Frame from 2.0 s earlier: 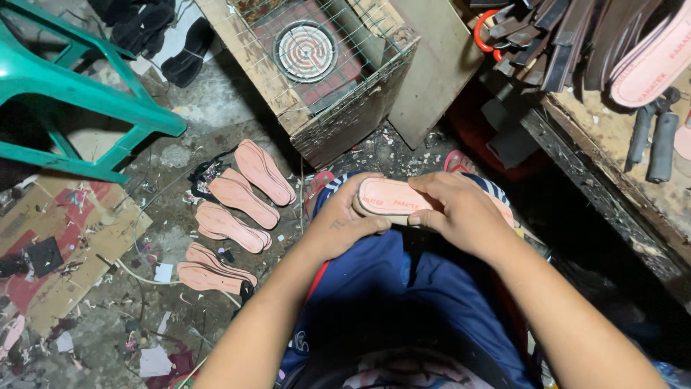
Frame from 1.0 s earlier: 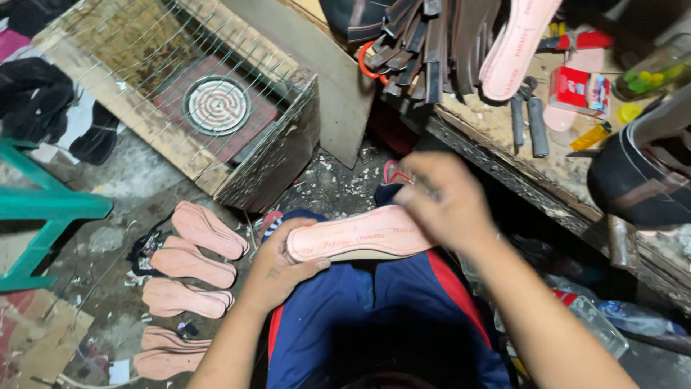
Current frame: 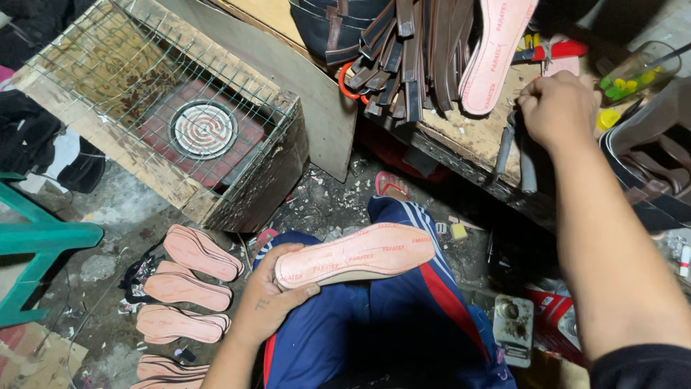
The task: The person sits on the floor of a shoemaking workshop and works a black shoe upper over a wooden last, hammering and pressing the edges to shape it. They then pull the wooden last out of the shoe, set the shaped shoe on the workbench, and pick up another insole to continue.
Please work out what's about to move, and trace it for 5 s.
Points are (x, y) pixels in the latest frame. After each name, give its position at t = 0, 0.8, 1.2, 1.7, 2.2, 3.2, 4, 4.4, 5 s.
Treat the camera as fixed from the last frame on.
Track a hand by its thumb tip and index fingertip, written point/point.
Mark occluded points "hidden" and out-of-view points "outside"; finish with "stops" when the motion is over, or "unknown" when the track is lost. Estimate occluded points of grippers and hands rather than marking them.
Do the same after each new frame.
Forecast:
wooden shoe last with pink insole: (356, 257) (355, 254) (336, 267) (327, 278) (314, 282) (321, 279) (325, 275) (336, 266) (339, 267)
cobbler's hammer with wooden handle: (599, 241) (599, 241) (599, 241) (599, 241) (599, 241) (599, 241) (599, 241) (575, 200) (604, 196)
left hand: (314, 291)/(303, 249) (314, 287)/(303, 247) (299, 303)/(287, 259) (289, 315)/(277, 270) (278, 318)/(270, 273) (278, 318)/(275, 275) (290, 311)/(279, 266) (298, 303)/(287, 260) (300, 302)/(289, 259)
right hand: (515, 86)/(521, 87) (482, 85)/(497, 89) (455, 141)/(450, 140) (264, 298)/(258, 293) (254, 300)/(248, 295) (240, 314)/(239, 305) (421, 217)/(430, 199) (550, 218)/(562, 212) (593, 234)/(593, 240)

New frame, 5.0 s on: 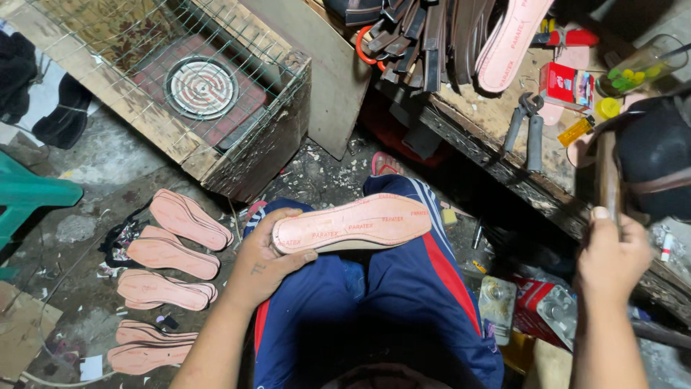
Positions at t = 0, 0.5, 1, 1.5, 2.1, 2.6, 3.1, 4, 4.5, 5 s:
wooden shoe last with pink insole: (352, 226) (345, 230) (335, 231) (328, 230) (331, 229) (332, 229) (332, 225) (339, 227) (329, 230) (331, 228)
cobbler's hammer with wooden handle: (608, 178) (473, 211) (285, 267) (291, 274) (303, 273) (324, 256) (311, 240) (235, 255) (262, 222) (284, 255)
left hand: (311, 258)/(301, 215) (305, 259)/(294, 218) (293, 263)/(286, 218) (289, 258)/(279, 219) (291, 256)/(282, 218) (290, 254)/(284, 219) (292, 253)/(282, 216) (290, 259)/(285, 225) (286, 261)/(281, 221) (289, 258)/(285, 217)
right hand: (601, 209)/(598, 216) (445, 251)/(443, 221) (320, 292)/(313, 241) (322, 299)/(310, 256) (321, 291)/(316, 265) (345, 286)/(342, 239) (334, 269)/(332, 224) (255, 250)/(264, 232) (286, 251)/(292, 222) (322, 283)/(313, 237)

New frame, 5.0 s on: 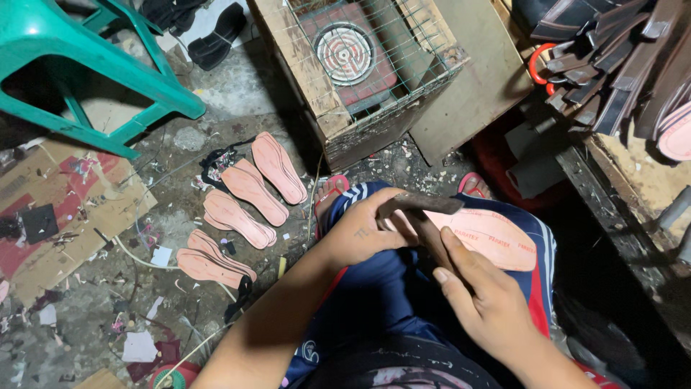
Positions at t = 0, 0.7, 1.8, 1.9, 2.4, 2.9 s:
wooden shoe last with pink insole: (459, 231) (456, 231) (460, 244) (465, 239) (481, 224) (420, 201)
cobbler's hammer with wooden handle: (434, 240) (487, 261) (522, 379) (527, 379) (531, 385) outside
left hand: (407, 242)/(414, 202) (409, 242)/(417, 200) (473, 264)/(503, 206) (485, 278)/(505, 209) (494, 260)/(530, 201) (392, 149)/(435, 157)
right hand: (443, 279)/(453, 233) (473, 293)/(494, 244) outside/(531, 375) outside/(534, 376) outside outside

